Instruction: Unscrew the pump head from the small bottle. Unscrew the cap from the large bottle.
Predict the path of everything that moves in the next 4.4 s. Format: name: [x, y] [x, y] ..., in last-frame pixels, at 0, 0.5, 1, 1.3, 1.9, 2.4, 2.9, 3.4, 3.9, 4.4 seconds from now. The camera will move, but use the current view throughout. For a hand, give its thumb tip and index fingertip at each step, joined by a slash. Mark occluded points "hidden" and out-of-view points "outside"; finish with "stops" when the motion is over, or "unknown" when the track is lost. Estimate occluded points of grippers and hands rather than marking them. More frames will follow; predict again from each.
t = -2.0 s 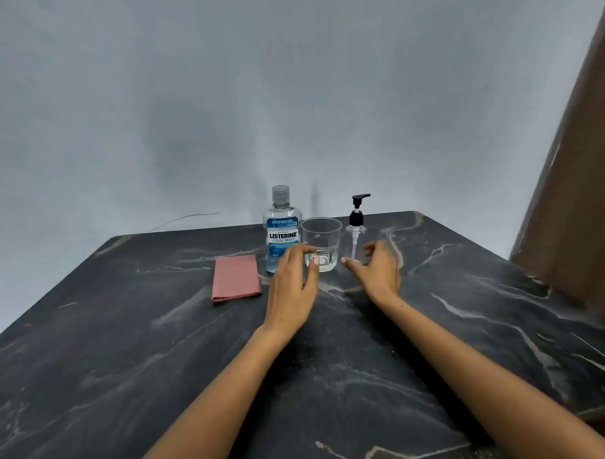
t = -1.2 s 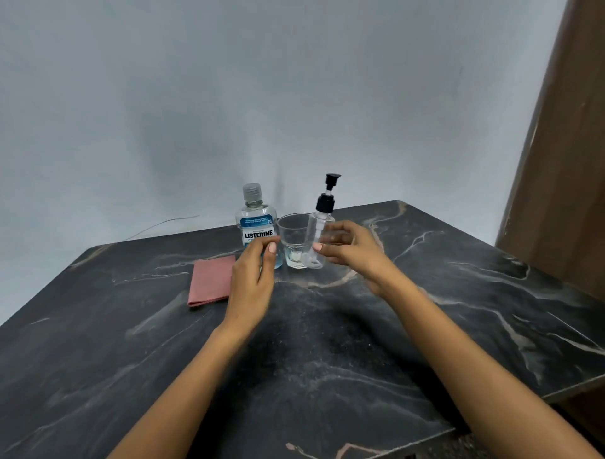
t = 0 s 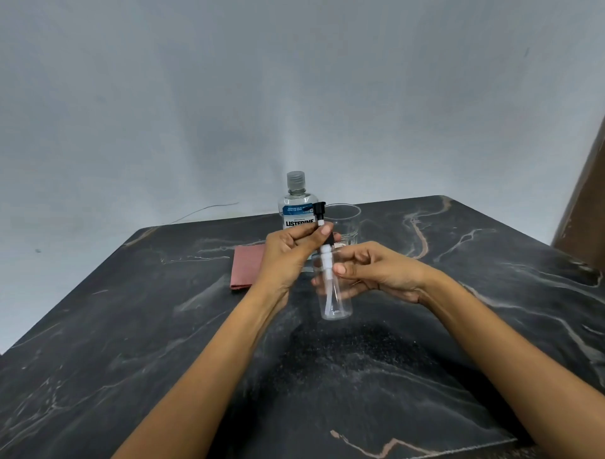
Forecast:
small clear plastic bottle: [332, 287] [335, 284] [335, 281] [338, 273] [334, 278] [340, 275] [321, 280] [319, 283] [327, 288] [327, 288]
black pump head with white tube: [325, 240] [328, 243] [334, 242] [335, 235] [314, 211] [285, 212] [297, 284] [290, 295] stops
left hand: [332, 233]/[334, 226] [338, 243]/[320, 233] [335, 242]/[324, 227] [338, 239]/[334, 220] [322, 217]/[311, 202] [287, 209]/[287, 208] [304, 281]/[296, 284] [301, 288]/[289, 289] [299, 277]/[285, 279] [290, 237]/[282, 241]
right hand: [331, 272]/[313, 265] [331, 279]/[320, 258] [333, 281]/[322, 253] [335, 270]/[329, 249] [331, 286]/[325, 259] [340, 282]/[331, 258] [324, 289]/[321, 261] [323, 294]/[320, 264] [338, 301]/[323, 263] [348, 253]/[346, 244]

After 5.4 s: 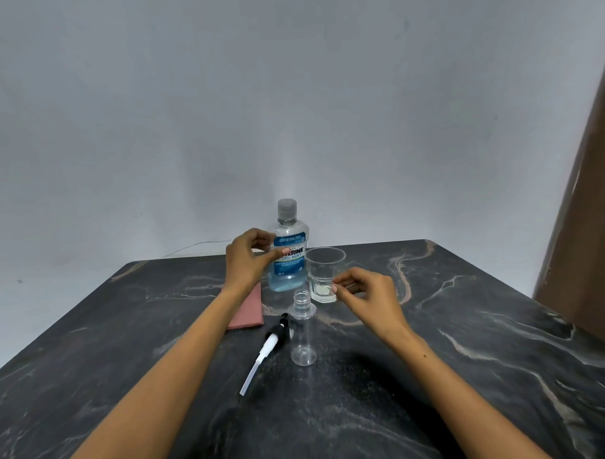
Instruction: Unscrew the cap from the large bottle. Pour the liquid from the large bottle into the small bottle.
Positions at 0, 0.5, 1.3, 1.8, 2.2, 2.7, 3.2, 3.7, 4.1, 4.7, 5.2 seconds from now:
small clear plastic bottle: [302, 329] [302, 329] [302, 329] [302, 329] [302, 329] [302, 329] [302, 329] [302, 329] [302, 329] [302, 329] [282, 351]
large Listerine mouthwash bottle: [288, 252] [346, 240] [350, 329] [345, 326] [345, 326] [345, 325] [344, 327] [344, 327] [344, 327] [344, 327] [339, 319]
translucent mouthwash cap: [286, 208] [348, 175] [351, 268] [347, 264] [347, 263] [347, 256] [334, 277] [346, 325] [375, 403] [370, 402] [370, 402]
left hand: [288, 249]/[274, 238] [344, 231]/[331, 217] [355, 277]/[356, 250] [369, 266]/[346, 251] [342, 262]/[325, 241] [360, 258]/[347, 241] [346, 281]/[323, 269] [338, 317]/[332, 316] [270, 268]/[270, 278] [303, 312]/[288, 290] [307, 318]/[298, 302]
right hand: [332, 287]/[333, 284] [350, 244]/[365, 206] [357, 325]/[352, 288] [352, 318]/[347, 280] [350, 316]/[353, 288] [345, 318]/[351, 286] [350, 299]/[366, 248] [351, 337]/[349, 310] [370, 406]/[360, 378] [350, 334]/[374, 275] [332, 317]/[347, 274]

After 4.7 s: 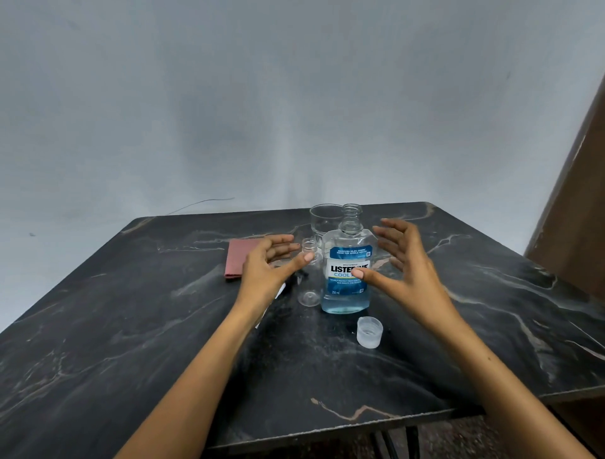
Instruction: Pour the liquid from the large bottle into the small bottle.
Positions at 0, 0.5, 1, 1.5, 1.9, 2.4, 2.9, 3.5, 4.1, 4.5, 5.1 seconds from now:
small clear plastic bottle: [309, 274] [301, 275] [302, 275] [300, 275] [294, 276] stops
large Listerine mouthwash bottle: [347, 268] [344, 263] [362, 259] [370, 261] [365, 260] [364, 258] [364, 256] [367, 252] [369, 250] [370, 245] [371, 243]
left hand: [310, 257]/[295, 239] [314, 262]/[305, 249] [320, 268]/[306, 251] [321, 270]/[307, 253] [312, 271]/[302, 253] [307, 266]/[301, 252] stops
right hand: [355, 274]/[377, 224] [338, 262]/[352, 223] [349, 257]/[338, 217] [355, 257]/[336, 222] [354, 259]/[327, 226] [349, 259]/[321, 229] [349, 256]/[318, 228] [350, 255]/[320, 228] [354, 252]/[322, 228] [353, 247]/[321, 224] [354, 246]/[319, 224]

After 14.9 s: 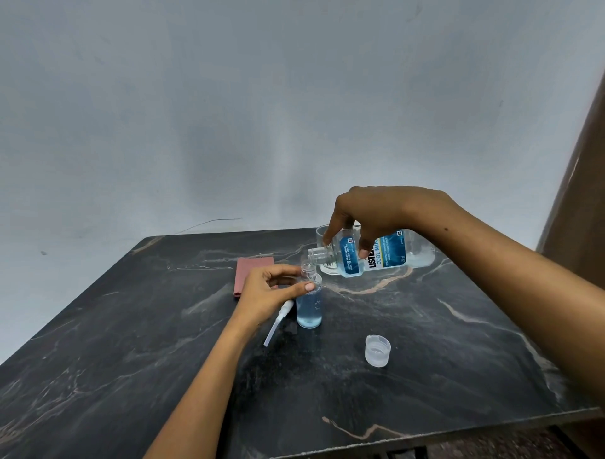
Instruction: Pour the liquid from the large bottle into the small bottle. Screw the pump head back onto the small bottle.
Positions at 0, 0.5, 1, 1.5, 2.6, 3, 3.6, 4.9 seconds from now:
black pump head with white tube: [287, 306] [287, 306] [287, 306] [287, 306] [287, 306] [287, 306] [279, 280] [296, 239]
large Listerine mouthwash bottle: [373, 250] [373, 268] [373, 278] stops
left hand: [312, 287]/[307, 271] [312, 287]/[308, 271] [314, 286]/[310, 269] [313, 287]/[310, 270] [286, 262]/[291, 266] [287, 278]/[288, 278] [287, 280]/[283, 270] [301, 242]/[288, 230]
right hand: [361, 255]/[320, 240] [364, 269]/[331, 247] [374, 275]/[372, 239] [371, 281]/[384, 250] [292, 298]/[323, 257] [294, 306]/[314, 280] stops

